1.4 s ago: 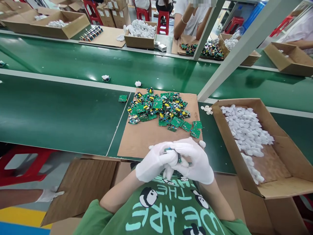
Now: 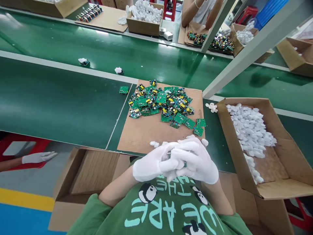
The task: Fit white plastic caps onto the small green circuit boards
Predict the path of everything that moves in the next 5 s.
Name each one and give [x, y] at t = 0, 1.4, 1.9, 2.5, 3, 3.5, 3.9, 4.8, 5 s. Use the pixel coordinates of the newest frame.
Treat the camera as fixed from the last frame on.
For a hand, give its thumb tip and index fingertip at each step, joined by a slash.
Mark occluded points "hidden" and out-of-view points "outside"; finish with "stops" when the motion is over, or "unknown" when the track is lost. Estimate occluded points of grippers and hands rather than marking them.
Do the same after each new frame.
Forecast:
small green circuit board: [170, 155] [171, 156] [172, 152] [167, 151] [164, 117] [188, 83] stops
white plastic cap: [176, 157] [176, 158] [174, 156] [171, 154] [169, 118] [189, 80] stops
small green circuit board: [135, 114] [135, 114] [135, 114] [135, 114] [135, 114] [137, 115] [134, 115] [163, 135] [170, 138]
white plastic cap: hidden hidden hidden hidden [165, 146] [165, 146] [167, 147] [186, 141] [183, 141]
left hand: [185, 166]/[183, 165] [185, 166]/[189, 160] [184, 162]/[186, 161] [183, 164]/[180, 159] [154, 130]/[162, 120] [138, 117]/[136, 108] [140, 116]/[135, 110] [174, 140]/[168, 126] [175, 140]/[177, 130]
right hand: [179, 174]/[173, 152] [177, 160]/[176, 144] [180, 169]/[176, 155] [172, 162]/[174, 150] [170, 121]/[164, 114] unknown

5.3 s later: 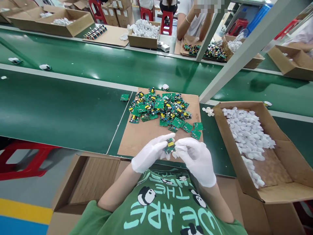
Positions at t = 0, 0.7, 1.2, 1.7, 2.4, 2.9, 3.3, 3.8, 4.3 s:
small green circuit board: [170, 146] [168, 144] [167, 145] [162, 152] [168, 159] [165, 156] [170, 160] [163, 156] [169, 159]
white plastic cap: [177, 146] [173, 141] [170, 146] [166, 154] [167, 154] [168, 155] [169, 155] [167, 154] [166, 158]
left hand: [170, 139]/[175, 135] [169, 137]/[173, 135] [169, 139]/[176, 138] [168, 140]/[174, 155] [177, 152]/[186, 153] [181, 159]/[182, 158] [174, 147]/[181, 157] [181, 160]/[182, 158] unknown
right hand: [178, 149]/[177, 143] [179, 146]/[175, 143] [177, 150]/[169, 145] [169, 159]/[168, 149] [175, 164]/[169, 155] [173, 165]/[169, 152] [174, 167]/[170, 150] [171, 167]/[166, 151] [171, 163]/[172, 154]

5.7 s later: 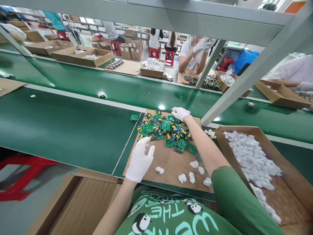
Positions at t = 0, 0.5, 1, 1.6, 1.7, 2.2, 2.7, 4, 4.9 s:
small green circuit board: hidden [153, 139] [154, 146] [158, 146] [158, 146] [158, 146] [155, 144] [187, 172] [196, 183]
white plastic cap: hidden hidden [197, 166] [186, 166] [186, 165] [189, 168] [189, 167] [188, 173] [186, 178]
left hand: [153, 145]/[150, 137] [154, 141]/[154, 136] [152, 146]/[151, 140] [189, 167]/[188, 169] [188, 165]/[186, 170] [174, 158]/[174, 156] [157, 146]/[156, 137] [181, 165]/[183, 161] [190, 174]/[192, 181]

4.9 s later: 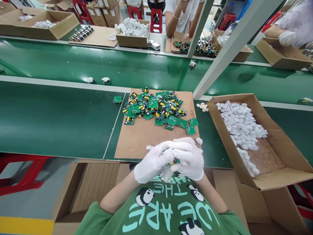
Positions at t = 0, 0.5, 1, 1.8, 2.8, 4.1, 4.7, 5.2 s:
small green circuit board: [175, 161] [166, 162] [156, 156] [161, 159] [151, 150] [110, 83] stops
white plastic cap: [171, 155] [165, 157] [157, 154] [159, 155] [153, 148] [109, 80] stops
small green circuit board: hidden hidden hidden hidden hidden [139, 112] [169, 145] [176, 147]
white plastic cap: hidden hidden hidden hidden hidden [200, 151] [196, 146] [183, 148]
left hand: [175, 150]/[178, 156] [170, 151]/[179, 155] [178, 160]/[178, 158] [175, 159]/[183, 163] [175, 153]/[179, 147] [138, 113]/[138, 105] [167, 138]/[173, 135] [170, 152]/[171, 133]
right hand: [174, 168]/[171, 154] [168, 168]/[166, 157] [168, 164]/[165, 154] [176, 175]/[171, 160] [168, 163]/[166, 151] [203, 137]/[202, 135] [198, 144]/[197, 142] [186, 152]/[181, 140]

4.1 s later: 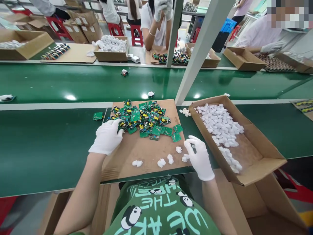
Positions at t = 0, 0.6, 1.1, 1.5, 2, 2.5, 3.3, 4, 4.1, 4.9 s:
small green circuit board: [122, 126] [149, 160] [154, 163] [155, 168] [160, 173] [163, 183] [149, 175] [149, 184] stops
white plastic cap: [186, 157] [177, 156] [163, 161] [163, 163] [163, 165] [155, 179] [154, 176] [151, 183] [150, 183] [146, 180]
left hand: [121, 128]/[120, 119] [146, 153]/[154, 148] [150, 168]/[149, 147] [153, 177]/[153, 158] [157, 178]/[158, 179] [159, 173]/[162, 171] [162, 182]/[162, 176] [150, 168]/[159, 184] [149, 168]/[158, 183] [157, 175]/[161, 190]
right hand: [186, 142]/[186, 141] [178, 154]/[177, 151] [166, 165]/[159, 153] [164, 164]/[163, 153] [160, 177]/[164, 163] [154, 185]/[151, 175] unknown

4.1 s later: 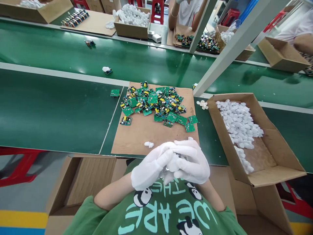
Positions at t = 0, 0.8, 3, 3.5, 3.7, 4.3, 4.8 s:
small green circuit board: [172, 163] [174, 162] hidden [165, 84] stops
white plastic cap: [173, 163] [170, 158] hidden [165, 81] stops
small green circuit board: hidden hidden hidden hidden hidden [169, 121] [165, 130]
left hand: [172, 149]/[178, 165] [182, 156]/[180, 171] unknown
right hand: [176, 176]/[173, 164] [171, 172]/[170, 150] unknown

